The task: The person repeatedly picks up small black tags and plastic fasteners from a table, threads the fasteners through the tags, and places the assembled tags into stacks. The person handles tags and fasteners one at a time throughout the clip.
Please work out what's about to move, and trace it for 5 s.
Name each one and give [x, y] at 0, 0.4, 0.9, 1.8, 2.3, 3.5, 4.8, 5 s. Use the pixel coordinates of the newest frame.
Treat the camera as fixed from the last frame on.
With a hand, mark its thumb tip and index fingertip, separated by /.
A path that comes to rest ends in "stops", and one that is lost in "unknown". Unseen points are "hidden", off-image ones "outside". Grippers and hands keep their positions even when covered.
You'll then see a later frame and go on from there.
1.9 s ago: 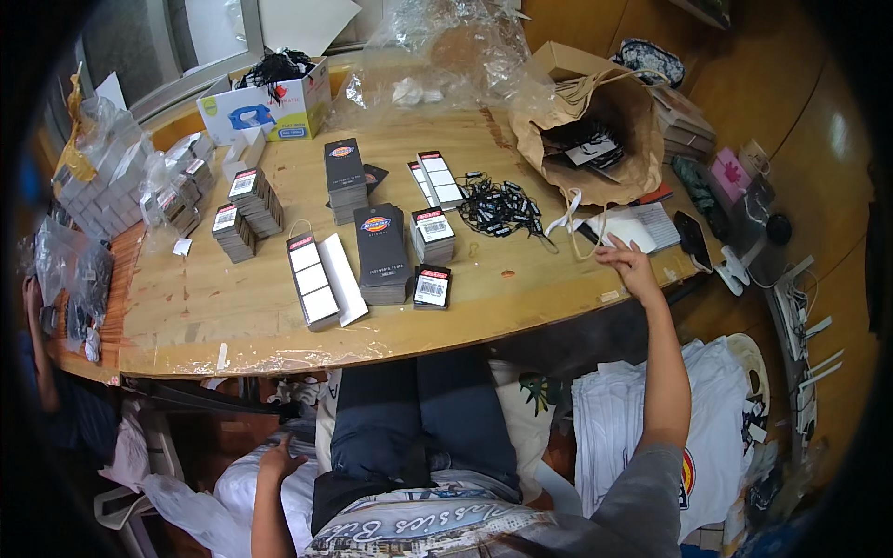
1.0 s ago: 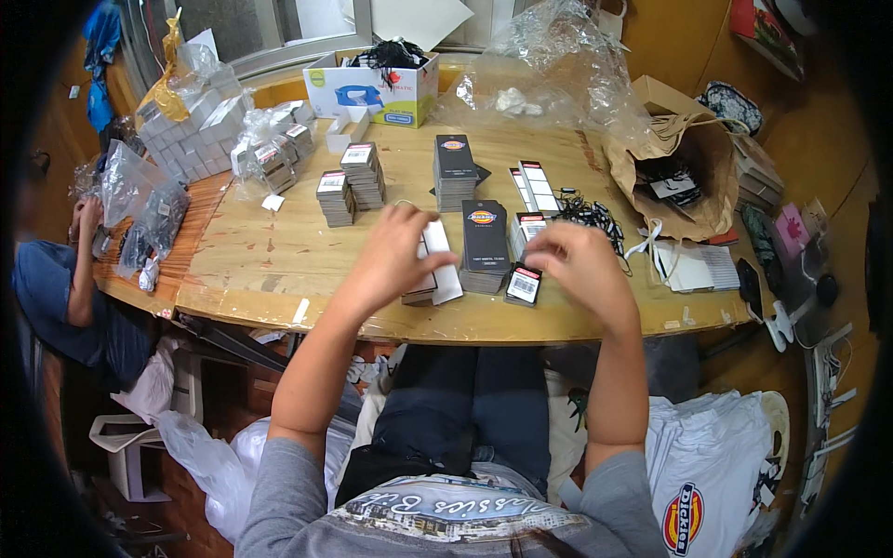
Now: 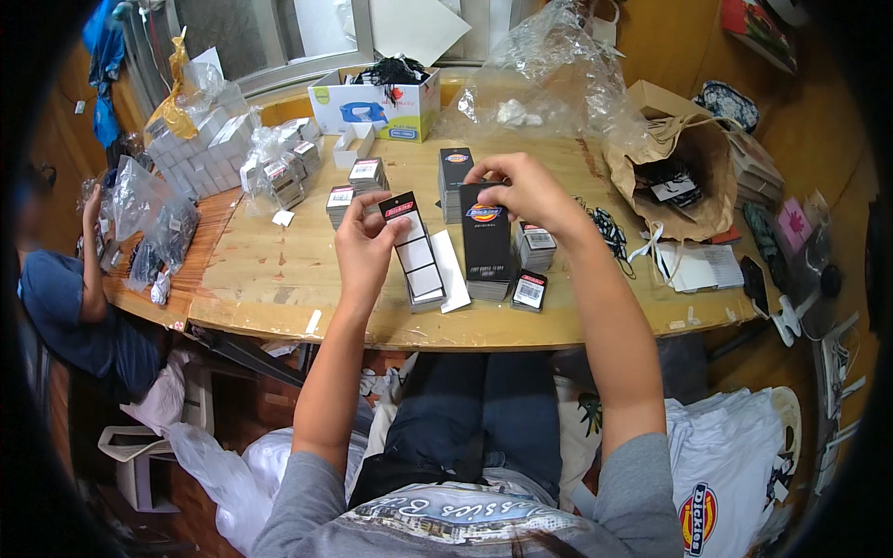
long white-paneled tag: [413, 251] [468, 382] hidden hidden hidden hidden hidden hidden
black Dickies tag: [486, 233] [477, 339] [479, 374] [506, 393] [508, 389] [462, 402] [498, 381] [495, 383]
small barcode tag: [529, 290] [529, 290] [538, 289] [522, 386] [524, 386] [480, 400] [520, 393] [518, 390]
left hand: [405, 216]/[393, 198] [470, 320]/[468, 306] [477, 349]/[483, 339] [511, 378]/[515, 361] [511, 379]/[520, 365] [475, 388]/[476, 371] [511, 384]/[510, 369] [511, 387]/[511, 372]
right hand: [481, 209]/[471, 185] [522, 285]/[528, 267] [545, 291]/[554, 284] [591, 286]/[591, 282] [636, 207]/[634, 200] [593, 328]/[587, 330] [533, 395]/[536, 390] [530, 393]/[537, 388]

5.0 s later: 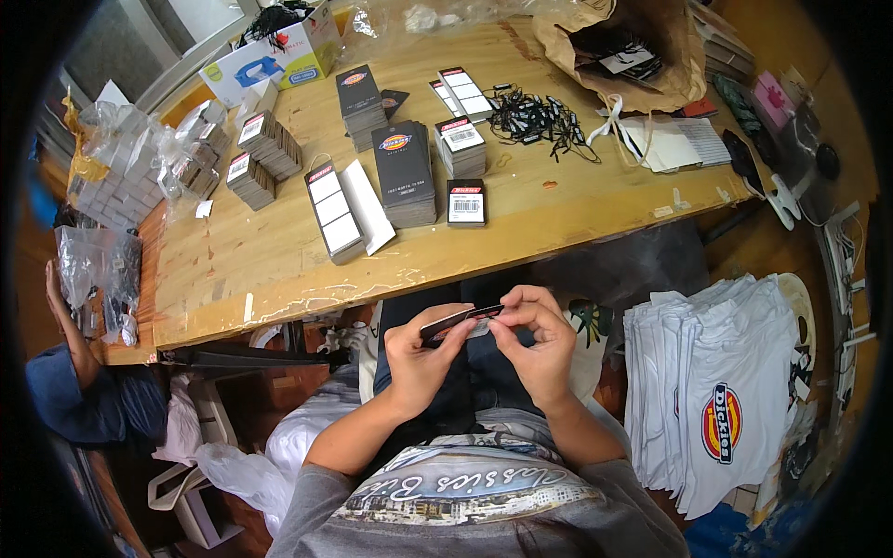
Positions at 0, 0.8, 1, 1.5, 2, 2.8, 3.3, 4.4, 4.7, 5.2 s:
black Dickies tag: [449, 322] [466, 334] [471, 330] [479, 334] [470, 340] [464, 365] [458, 362] [414, 372] [422, 375] [433, 380]
left hand: [469, 323]/[465, 306] [454, 337]/[457, 303] [461, 343]/[463, 317] [461, 353]/[467, 328] [446, 342]/[454, 323] [458, 366]/[460, 351] [452, 354]/[452, 349] [381, 347]/[380, 342] [355, 341]/[357, 336] [440, 352]/[445, 339]
right hand: [495, 326]/[502, 318] [500, 333]/[512, 327] [491, 339]/[503, 332] [488, 337]/[500, 336] [475, 347]/[493, 341] [468, 362]/[482, 353] [467, 368]/[475, 335] [436, 401]/[430, 379] [420, 400]/[418, 385] [478, 345]/[469, 339]

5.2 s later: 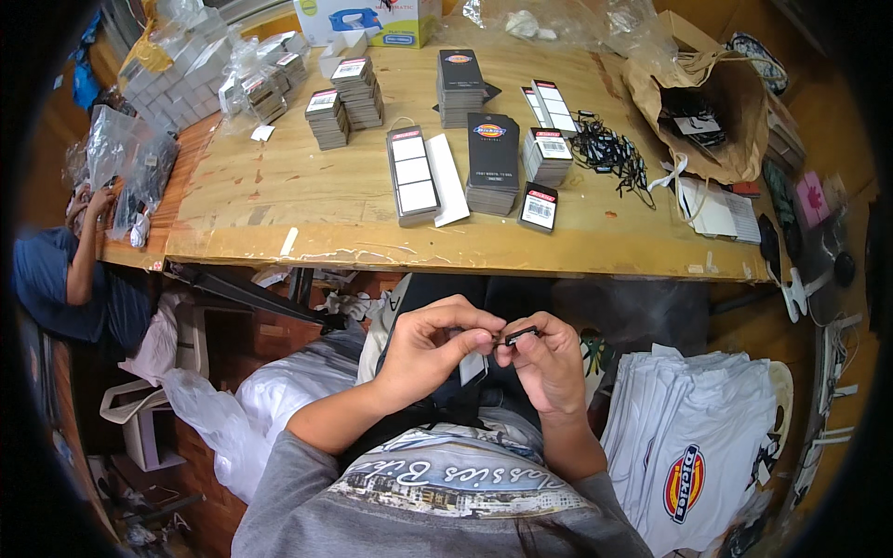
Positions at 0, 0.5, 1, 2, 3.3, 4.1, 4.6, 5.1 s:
black Dickies tag: [473, 363] hidden hidden [356, 206] hidden [361, 201] stops
black string fastener: [518, 335] [511, 334] [507, 347] hidden hidden [360, 257] stops
long white-paneled tag: [413, 172] [413, 172] [413, 172] [413, 172] [440, 174] [476, 344] [481, 338] [478, 361]
black Dickies tag: [493, 149] [493, 149] [493, 149] [493, 149] [485, 159] [485, 292] [481, 284] [492, 317]
small barcode tag: [539, 208] [539, 208] [539, 208] [539, 208] [539, 208] [541, 206] [549, 218] [510, 293]
left hand: [488, 337]/[496, 326] [492, 342]/[490, 305] [493, 356]/[497, 310] [323, 238]/[330, 227] [427, 135]/[415, 111] [477, 269]/[474, 254] [474, 261]/[467, 248] [494, 290]/[488, 275]
right hand: [523, 339]/[515, 332] [516, 335]/[514, 331] [508, 355]/[505, 347] [406, 375]/[397, 365] [496, 112]/[497, 97] [546, 204]/[561, 189] [560, 204]/[562, 197] [609, 184]/[606, 176]

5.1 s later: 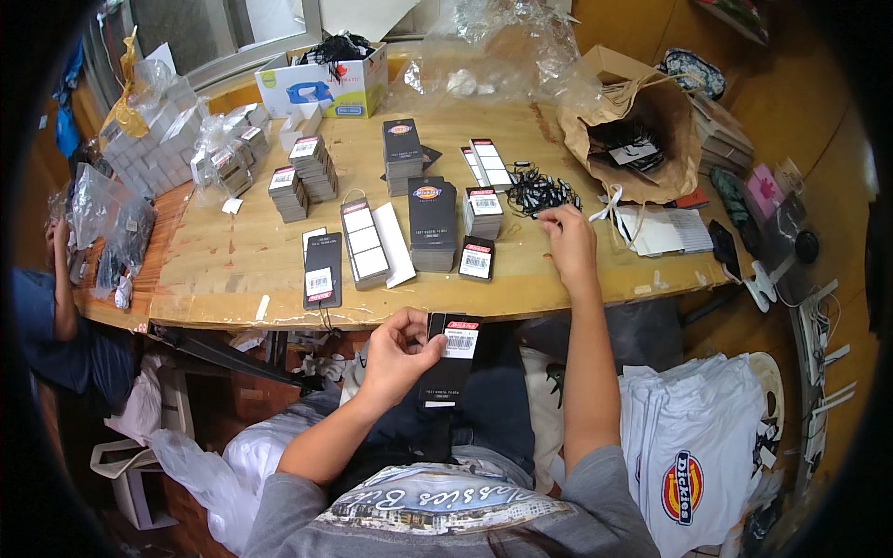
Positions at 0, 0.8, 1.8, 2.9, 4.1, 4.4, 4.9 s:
black Dickies tag: [446, 363] [449, 366] [429, 382] [420, 357] [460, 356] [462, 363] [449, 365]
small barcode tag: [459, 339] [458, 353] [458, 373] [454, 355] [465, 357] [465, 362] [452, 369]
black string fastener: hidden [584, 135] [514, 327] hidden hidden hidden hidden
left hand: [444, 339]/[438, 325] [442, 348]/[441, 331] [443, 371]/[446, 354] [438, 363]/[419, 344] [435, 375]/[442, 351] [427, 384]/[447, 355] [426, 372]/[432, 358]
right hand: [546, 227]/[542, 220] [586, 138]/[580, 137] [560, 322]/[565, 317] [465, 360]/[473, 357] [462, 368]/[474, 363] [461, 369]/[472, 367] [452, 377]/[467, 372]

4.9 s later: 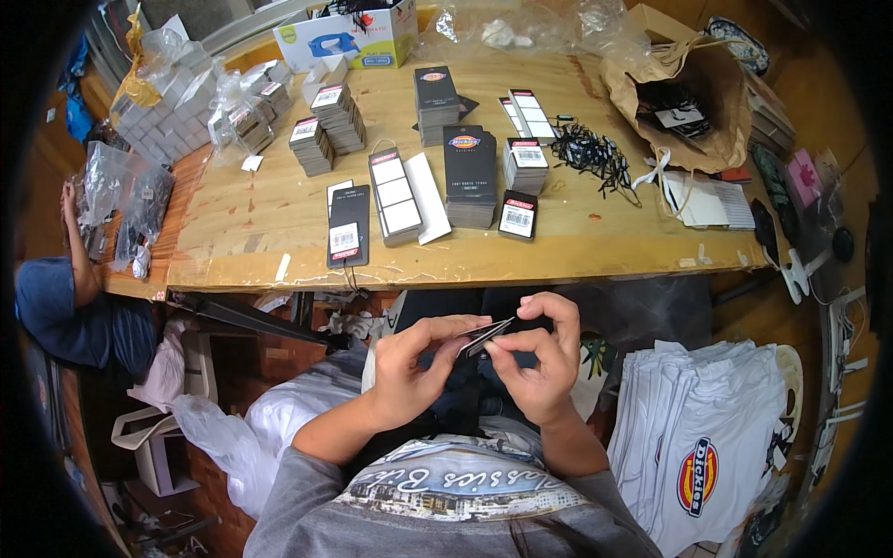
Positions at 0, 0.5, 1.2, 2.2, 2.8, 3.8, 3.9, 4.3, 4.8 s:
black Dickies tag: [487, 333] [491, 341] [457, 332] [493, 347] [478, 364] [499, 330] [498, 336] [439, 383] [303, 217]
small barcode tag: [490, 338] hidden hidden hidden hidden hidden hidden hidden [303, 232]
black string fastener: hidden hidden hidden [518, 341] [504, 341] [501, 349] [497, 354] [480, 378] [330, 291]
left hand: [461, 339]/[468, 324] [448, 349]/[478, 337] [451, 329]/[445, 328] [471, 333]/[486, 329] [489, 341]/[488, 321] [497, 354]/[485, 315] [497, 354]/[489, 317] [454, 381]/[487, 338] [304, 258]/[304, 250]
right hand: [489, 346]/[506, 341] [486, 349]/[505, 347] [481, 355]/[494, 345] [525, 339]/[522, 329] [514, 340]/[506, 329] [509, 344]/[501, 339] [505, 346]/[499, 342] [486, 371]/[479, 365] [390, 389]/[375, 377]

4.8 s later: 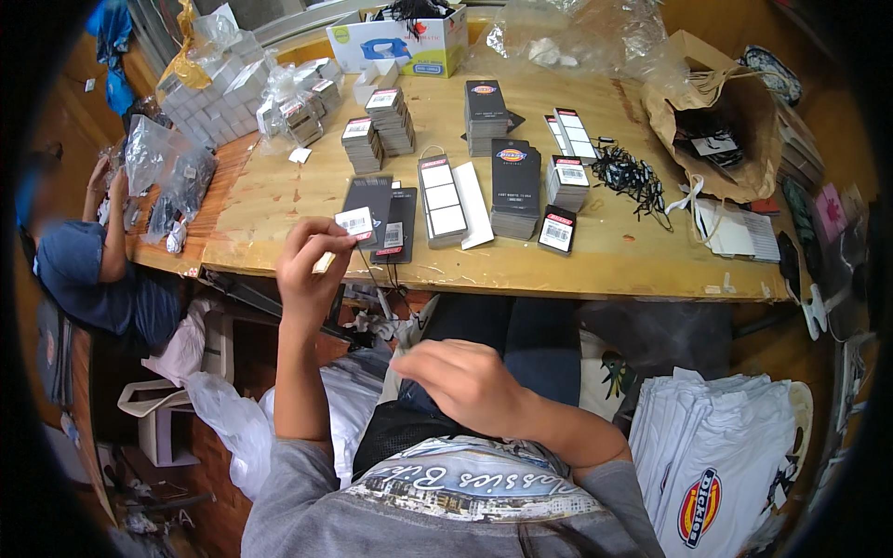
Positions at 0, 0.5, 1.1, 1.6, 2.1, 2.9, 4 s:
black Dickies tag: [366, 209] [397, 219] stops
small barcode tag: [356, 225] [388, 235] stops
long white-paneled tag: [442, 197] [442, 197] [442, 192] [443, 192] [498, 328] [516, 361] [510, 383]
black Dickies tag: [515, 174] [515, 174] [514, 177] [513, 170] [500, 269] [511, 307] [516, 332]
small barcode tag: [557, 232] [557, 232] [557, 232] [557, 232] [557, 232] [516, 285] [523, 320]
left hand: [351, 250]/[353, 242] [406, 236]/[397, 201] [442, 199]/[418, 143] [426, 166]/[421, 145] [499, 248]/[498, 229] [497, 280]/[506, 270] [510, 308]/[517, 296]
right hand: [423, 382]/[411, 368] [539, 279]/[546, 268] [517, 181]/[525, 143] [515, 157]/[526, 126] [542, 226]/[547, 208] [528, 315]/[530, 299] [681, 82]/[677, 80]

